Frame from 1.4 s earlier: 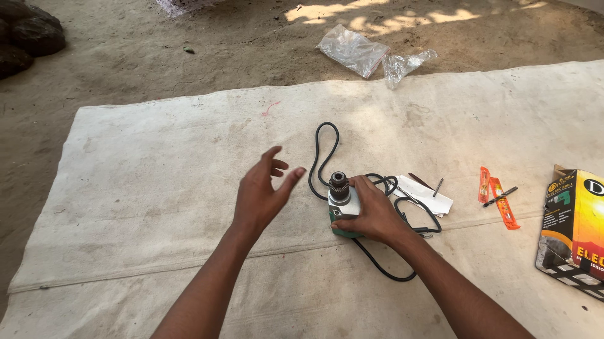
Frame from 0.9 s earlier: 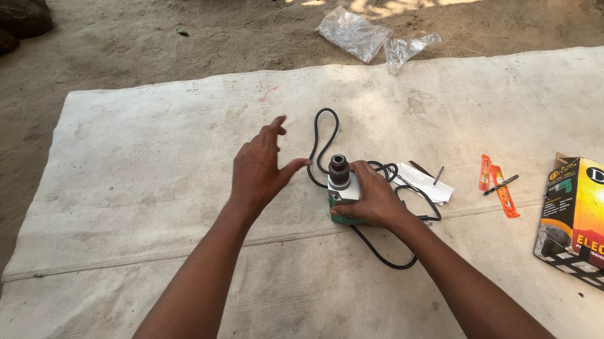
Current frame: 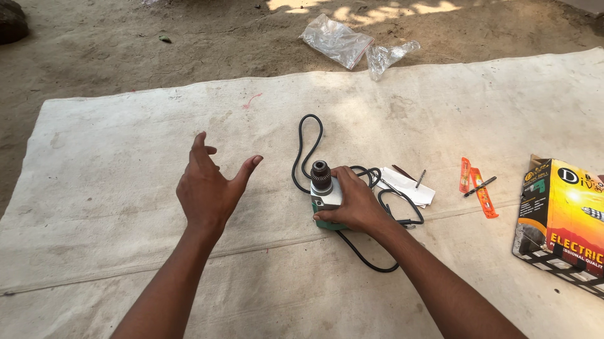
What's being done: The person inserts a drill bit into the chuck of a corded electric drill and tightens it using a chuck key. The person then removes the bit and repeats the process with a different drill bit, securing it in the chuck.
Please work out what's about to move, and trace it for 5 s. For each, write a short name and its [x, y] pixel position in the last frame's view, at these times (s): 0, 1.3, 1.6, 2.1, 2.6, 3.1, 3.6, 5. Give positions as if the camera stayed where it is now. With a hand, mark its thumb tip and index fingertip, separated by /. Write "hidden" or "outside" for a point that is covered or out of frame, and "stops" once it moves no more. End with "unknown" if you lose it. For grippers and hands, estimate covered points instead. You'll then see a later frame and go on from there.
left hand: [262, 162]/[202, 136] [322, 174]/[314, 169] [320, 178]/[315, 171] [310, 178]/[317, 167] [315, 177]/[317, 164] [318, 179]/[318, 167] stops
right hand: [316, 223]/[330, 177] [321, 198]/[332, 163] [317, 199]/[327, 159] [318, 203]/[328, 154] [324, 205]/[337, 153] [324, 213]/[336, 158] [323, 211]/[331, 167] [314, 207]/[337, 152]

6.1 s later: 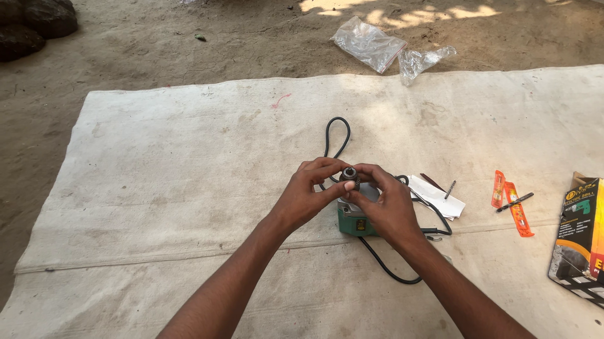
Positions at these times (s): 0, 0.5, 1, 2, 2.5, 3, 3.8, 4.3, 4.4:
thin dark drill bit: [450, 189] [450, 189] [450, 189] [448, 183] [446, 174] [380, 147] [356, 150] [345, 155] [343, 159]
left hand: [352, 187]/[349, 173] [355, 186]/[347, 174] [356, 187]/[349, 169] [353, 187]/[340, 178] [354, 190]/[341, 183] [356, 191]/[345, 178] [358, 191]/[348, 176] [355, 191]/[346, 181] [355, 191]/[344, 180]
right hand: [345, 194]/[354, 172] [343, 199]/[358, 160] [350, 200]/[361, 157] [447, 185]/[450, 200] [440, 176]/[440, 175] [369, 164]/[369, 157] [354, 171]/[357, 164] [351, 177]/[352, 167] [350, 178]/[350, 169]

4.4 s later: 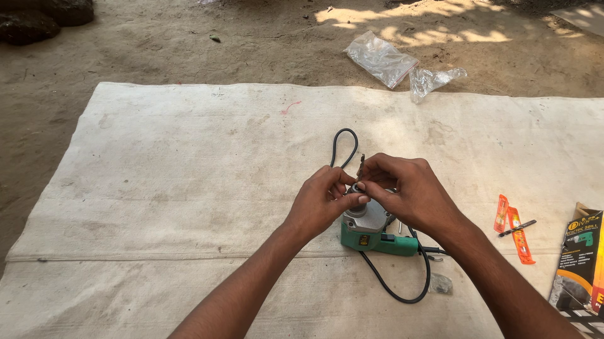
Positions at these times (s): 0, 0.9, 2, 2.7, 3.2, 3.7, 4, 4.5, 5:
green corded electric drill: [367, 226] [365, 224] [365, 224] [367, 217] [370, 212] [364, 212] [366, 216] [362, 213] [361, 223]
thin dark drill bit: [361, 169] [360, 172] [362, 177] [364, 155] [370, 137] [363, 145] [365, 148] [362, 141] [360, 162]
left hand: [365, 202]/[354, 190] [366, 194]/[358, 182] [365, 201]/[357, 186] [358, 187]/[354, 169] [345, 181]/[336, 169] [362, 138]/[362, 138] [363, 138]/[362, 138] [361, 140]/[361, 137] [363, 160]/[360, 158]
right hand: [362, 188]/[363, 179] [362, 218]/[370, 182] [347, 209]/[360, 184] [352, 189]/[356, 180] [356, 172]/[360, 171] [345, 181]/[349, 176] [343, 181]/[347, 177] [344, 179]/[346, 175] [339, 197]/[360, 180]

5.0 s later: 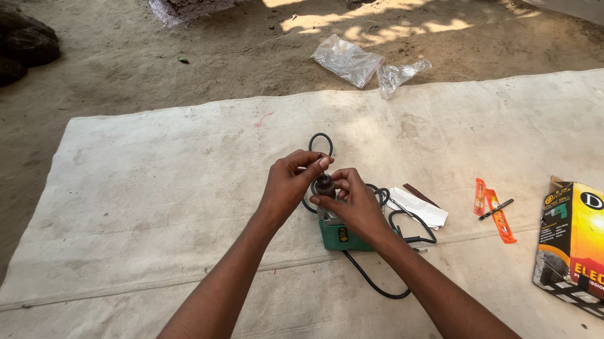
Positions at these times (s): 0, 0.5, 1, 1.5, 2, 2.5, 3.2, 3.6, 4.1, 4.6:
green corded electric drill: [339, 223] [337, 226] [334, 234] [340, 232] [337, 231] [325, 233] [341, 237] [340, 235] [342, 231] [339, 221]
thin dark drill bit: [323, 166] [323, 172] [321, 185] [323, 185] [322, 183] [281, 194] [327, 188] [325, 191] [326, 192] [330, 187]
left hand: [330, 162]/[329, 161] [333, 196]/[328, 181] [331, 208]/[327, 188] [337, 203]/[324, 191] [334, 204]/[321, 191] [303, 211]/[293, 201] [334, 212]/[321, 196] [339, 211]/[325, 194] [339, 215]/[328, 196] [339, 208]/[330, 189]
right hand: [314, 202]/[334, 182] [321, 205]/[326, 190] [320, 216]/[330, 195] [325, 213]/[332, 199] [322, 213]/[328, 198] [294, 216]/[301, 204] [328, 217]/[332, 198] [326, 216]/[334, 198] [323, 218]/[335, 207] [320, 210]/[336, 199]

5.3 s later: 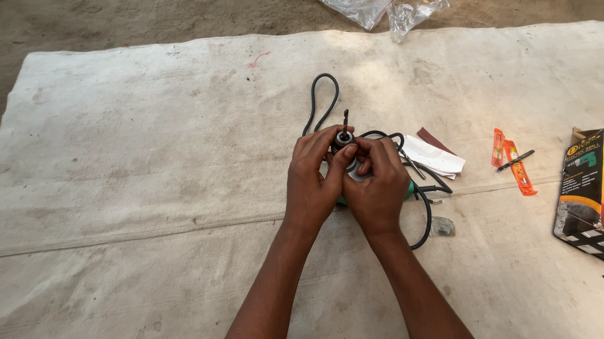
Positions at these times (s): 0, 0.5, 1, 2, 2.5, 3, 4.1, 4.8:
green corded electric drill: [360, 179] [357, 185] [358, 197] [363, 201] [367, 199] [368, 198] [368, 193] [362, 193]
thin dark drill bit: [345, 122] [343, 118] [343, 120] [347, 135] [352, 133] [353, 139] [355, 137] [349, 140]
left hand: [352, 148]/[347, 130] [354, 147]/[346, 128] [352, 154]/[339, 132] [356, 162]/[348, 135] [355, 160]/[348, 140] [369, 164]/[330, 168] [375, 147]/[330, 172] [373, 155]/[324, 171]
right hand: [333, 153]/[350, 145] [334, 156]/[353, 152] [335, 155]/[356, 154] [344, 179]/[353, 141] [349, 168]/[360, 149] [347, 183]/[349, 164] [339, 174]/[355, 171] [341, 188]/[342, 152]

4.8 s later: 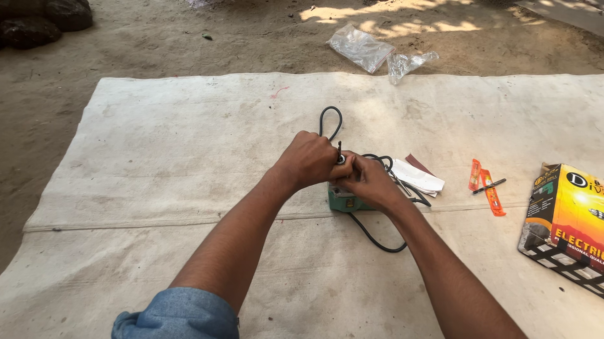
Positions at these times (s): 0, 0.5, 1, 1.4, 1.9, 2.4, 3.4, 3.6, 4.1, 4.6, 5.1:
green corded electric drill: [348, 190] [350, 187] [351, 184] [353, 178] [354, 175] [354, 173] [353, 177] stops
thin dark drill bit: [340, 150] [341, 138] [339, 133] [338, 136] [343, 139] [343, 131] [342, 133] [343, 135] [342, 135] [342, 129] [343, 130]
black chuck key: hidden hidden hidden hidden [408, 190] [390, 141] [361, 151] stops
left hand: [357, 161]/[320, 172] [351, 157]/[330, 149] [344, 153]/[342, 140] [342, 151]/[342, 139] [344, 155]/[346, 144] [342, 148]/[344, 138] stops
right hand: [332, 186]/[336, 160] [329, 180]/[351, 144] [343, 166]/[350, 148] [404, 190]/[405, 189] [400, 197]/[405, 198] [390, 142]/[385, 140] [357, 162]/[359, 158] [364, 156]/[351, 143] [357, 161]/[360, 171] [379, 150]/[367, 163] [363, 157]/[360, 147]

